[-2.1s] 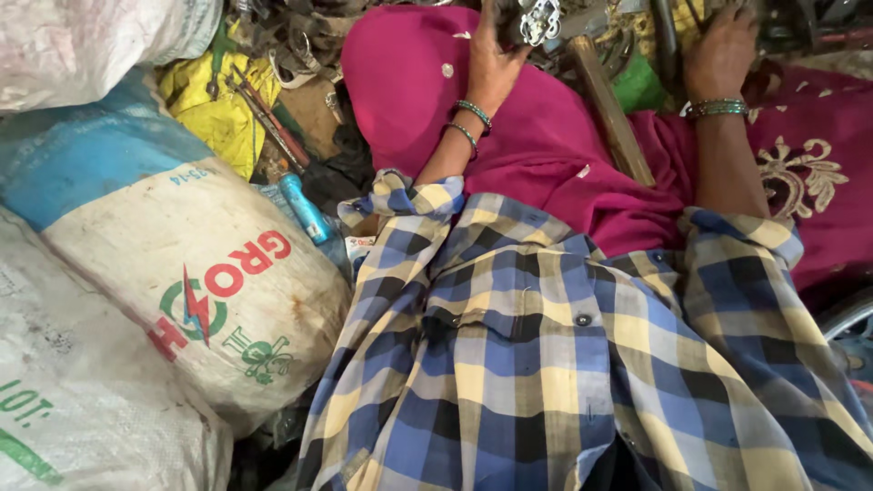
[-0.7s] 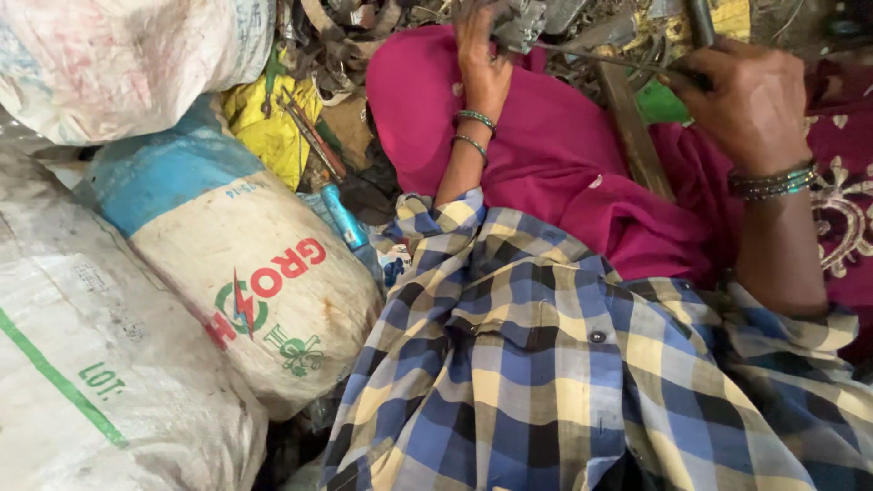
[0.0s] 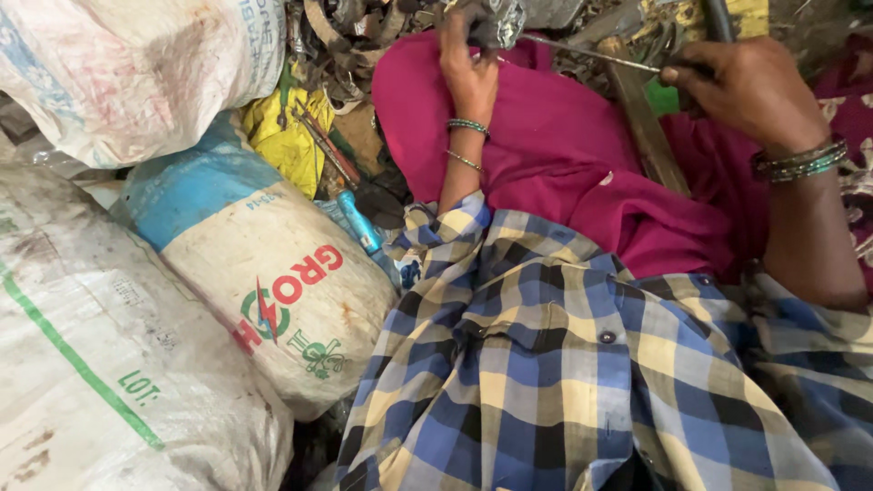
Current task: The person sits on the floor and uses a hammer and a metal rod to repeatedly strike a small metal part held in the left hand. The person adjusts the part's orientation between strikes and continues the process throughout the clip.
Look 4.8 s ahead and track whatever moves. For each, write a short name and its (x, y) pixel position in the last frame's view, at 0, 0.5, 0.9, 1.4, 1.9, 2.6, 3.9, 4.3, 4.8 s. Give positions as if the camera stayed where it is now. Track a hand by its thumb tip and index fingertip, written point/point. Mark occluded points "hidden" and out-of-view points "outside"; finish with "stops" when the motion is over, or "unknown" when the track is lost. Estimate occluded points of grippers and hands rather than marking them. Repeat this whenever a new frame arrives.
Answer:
small silver metal lock part: (502, 22) (493, 11) (485, 1) outside (461, 12) (465, 17) (473, 36) (484, 64) (468, 76)
long screwdriver with dark handle: (634, 64) (668, 41) (640, 59) (629, 58) (630, 58) (621, 57) (581, 84) (579, 105) (558, 130)
right hand: (665, 76)/(680, 69) (701, 52)/(716, 42) (676, 72)/(688, 67) (665, 74)/(670, 72) (657, 68)/(673, 62) (653, 71)/(664, 69) (610, 104)/(630, 94) (612, 122)/(615, 109) (582, 143)/(581, 150)

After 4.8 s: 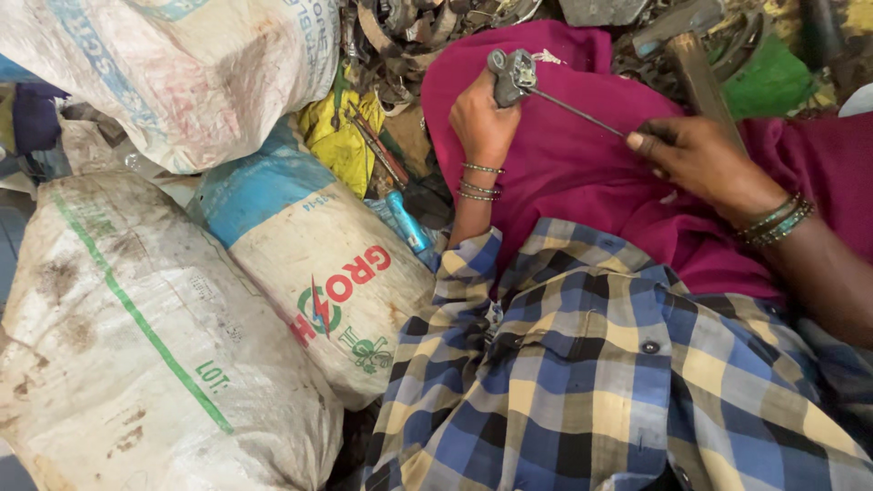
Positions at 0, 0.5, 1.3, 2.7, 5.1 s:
small silver metal lock part: (513, 76) (510, 80) (507, 97) outside hidden
long screwdriver with dark handle: (607, 128) (584, 162) (582, 165) (786, 3) (462, 51)
left hand: (515, 84)/(502, 66) (509, 90)/(498, 66) (511, 104)/(504, 92) outside unknown
right hand: (633, 142)/(633, 148) (606, 179)/(609, 204) (601, 188)/(611, 184) (723, 57)/(740, 52) (634, 53)/(649, 60)

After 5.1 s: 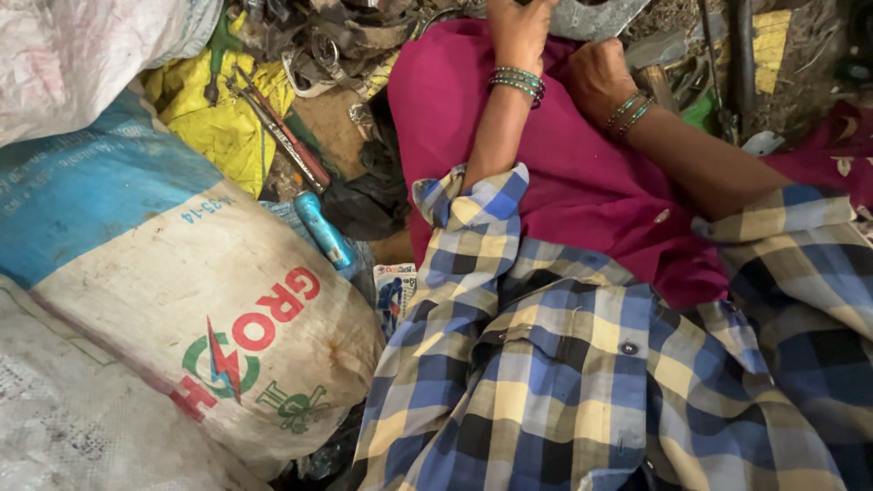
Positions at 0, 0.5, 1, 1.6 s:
right hand: (569, 70)/(580, 79) (603, 68)/(605, 55) (660, 52)/(657, 47) outside

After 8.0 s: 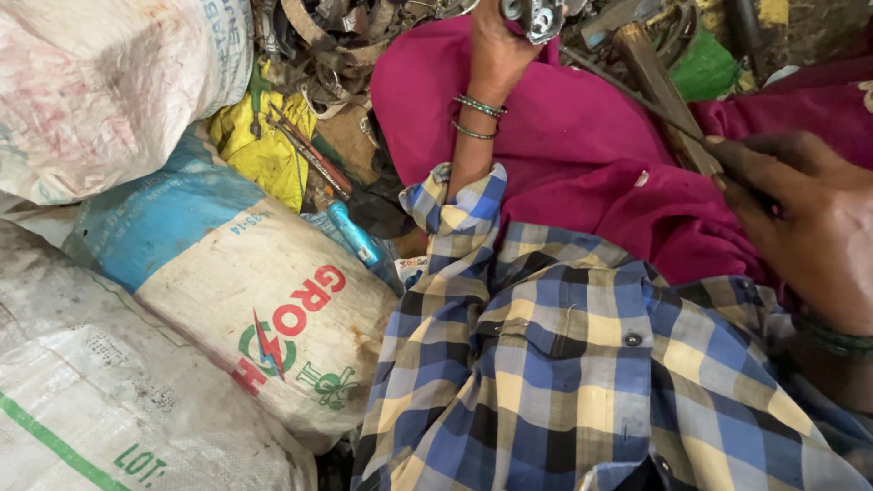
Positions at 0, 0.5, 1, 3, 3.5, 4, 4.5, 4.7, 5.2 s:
small silver metal lock part: (537, 16) (550, 19) (563, 22) (543, 26) (503, 15) (524, 30) (535, 20) (527, 11) (521, 26)
long screwdriver with dark handle: (668, 117) (670, 109) (664, 110) (649, 121) (636, 117) (633, 144) (650, 117) (632, 110) (642, 117)
right hand: (718, 174)/(716, 134) (714, 159)/(715, 128) (714, 164)/(701, 136) (698, 172)/(687, 134) (683, 183)/(678, 149) (686, 200)/(677, 166) (685, 173)/(670, 129) (664, 165)/(654, 126) (689, 176)/(685, 139)

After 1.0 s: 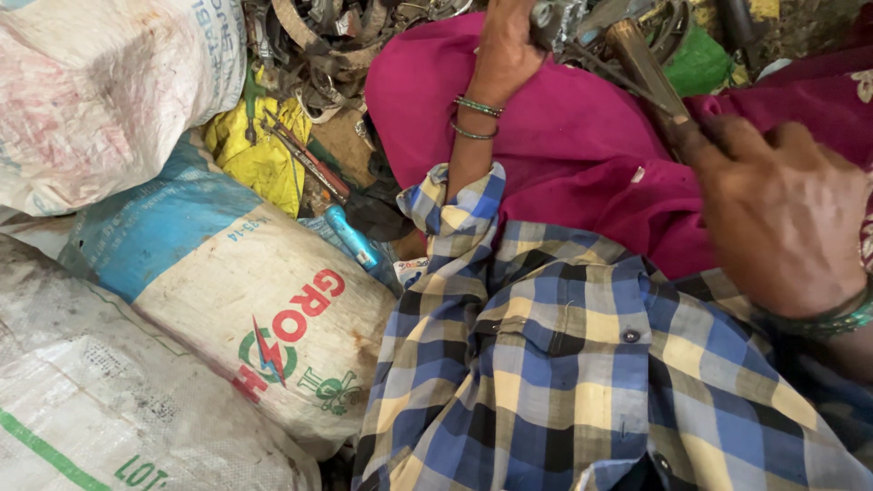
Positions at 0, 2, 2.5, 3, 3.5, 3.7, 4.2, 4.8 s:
small silver metal lock part: (552, 20) (533, 25) (493, 15) (515, 30) (525, 19) (517, 10) (511, 26) (530, 24)
long screwdriver with dark handle: (655, 102) (641, 115) (628, 111) (626, 138) (642, 111) (624, 105) (633, 111) (632, 120)
left hand: (573, 25)/outside (529, 38)/outside (517, 14)/outside (538, 24)/(522, 0) (534, 35)/(508, 28) (514, 26)/(497, 21) (533, 16)/outside (524, 24)/(525, 1)
right hand: (707, 154)/(693, 127) (691, 163)/(679, 126) (677, 175)/(670, 141) (680, 192)/(671, 158) (678, 165)/(662, 122) (657, 158)/(646, 119) (682, 167)/(677, 131) (674, 182)/(662, 136)

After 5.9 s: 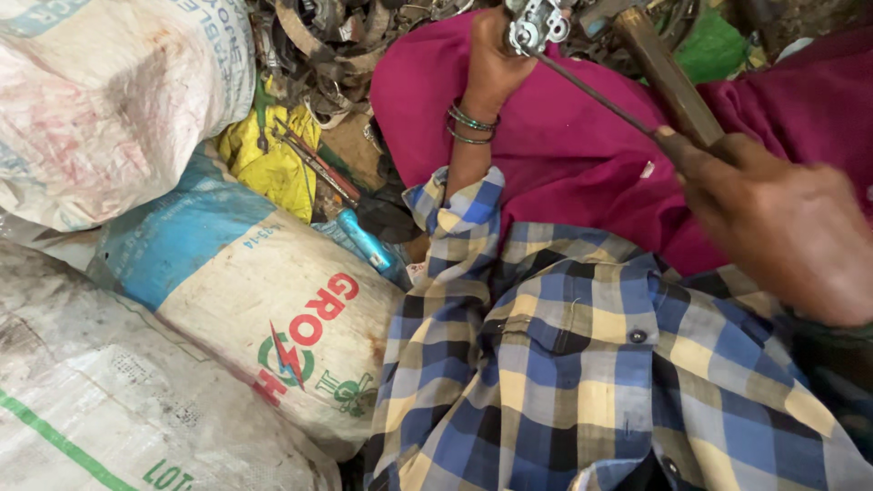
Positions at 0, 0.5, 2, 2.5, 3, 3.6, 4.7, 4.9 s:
small silver metal lock part: (533, 26) (579, 60) hidden (490, 17) (478, 40) (462, 66) (471, 100) (477, 93)
long screwdriver with dark handle: (634, 123) (679, 119) (605, 113) (584, 114) (564, 124) (576, 158) (590, 175) (592, 175)
left hand: (547, 36)/(538, 16) (581, 74)/(578, 39) unknown
right hand: (683, 188)/(673, 147) (759, 158)/(729, 125) (644, 172)/(633, 133) (612, 171)/(607, 119) (577, 167)/(568, 150) (600, 194)/(615, 186) (630, 214)/(645, 203) (634, 214)/(649, 212)

